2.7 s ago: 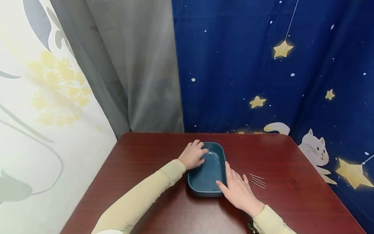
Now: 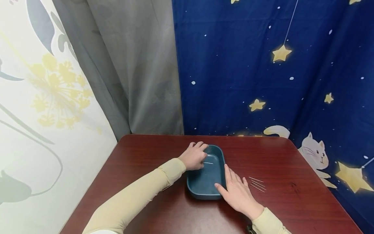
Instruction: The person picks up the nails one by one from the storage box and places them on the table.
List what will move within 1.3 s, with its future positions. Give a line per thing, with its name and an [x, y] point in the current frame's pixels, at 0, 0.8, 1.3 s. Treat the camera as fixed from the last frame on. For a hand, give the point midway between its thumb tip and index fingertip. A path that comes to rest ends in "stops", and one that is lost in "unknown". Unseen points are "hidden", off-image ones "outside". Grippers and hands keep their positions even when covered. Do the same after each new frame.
thin metal nail: [208, 163] [192, 166] [178, 175]
left hand: [201, 163] [181, 168] [168, 180]

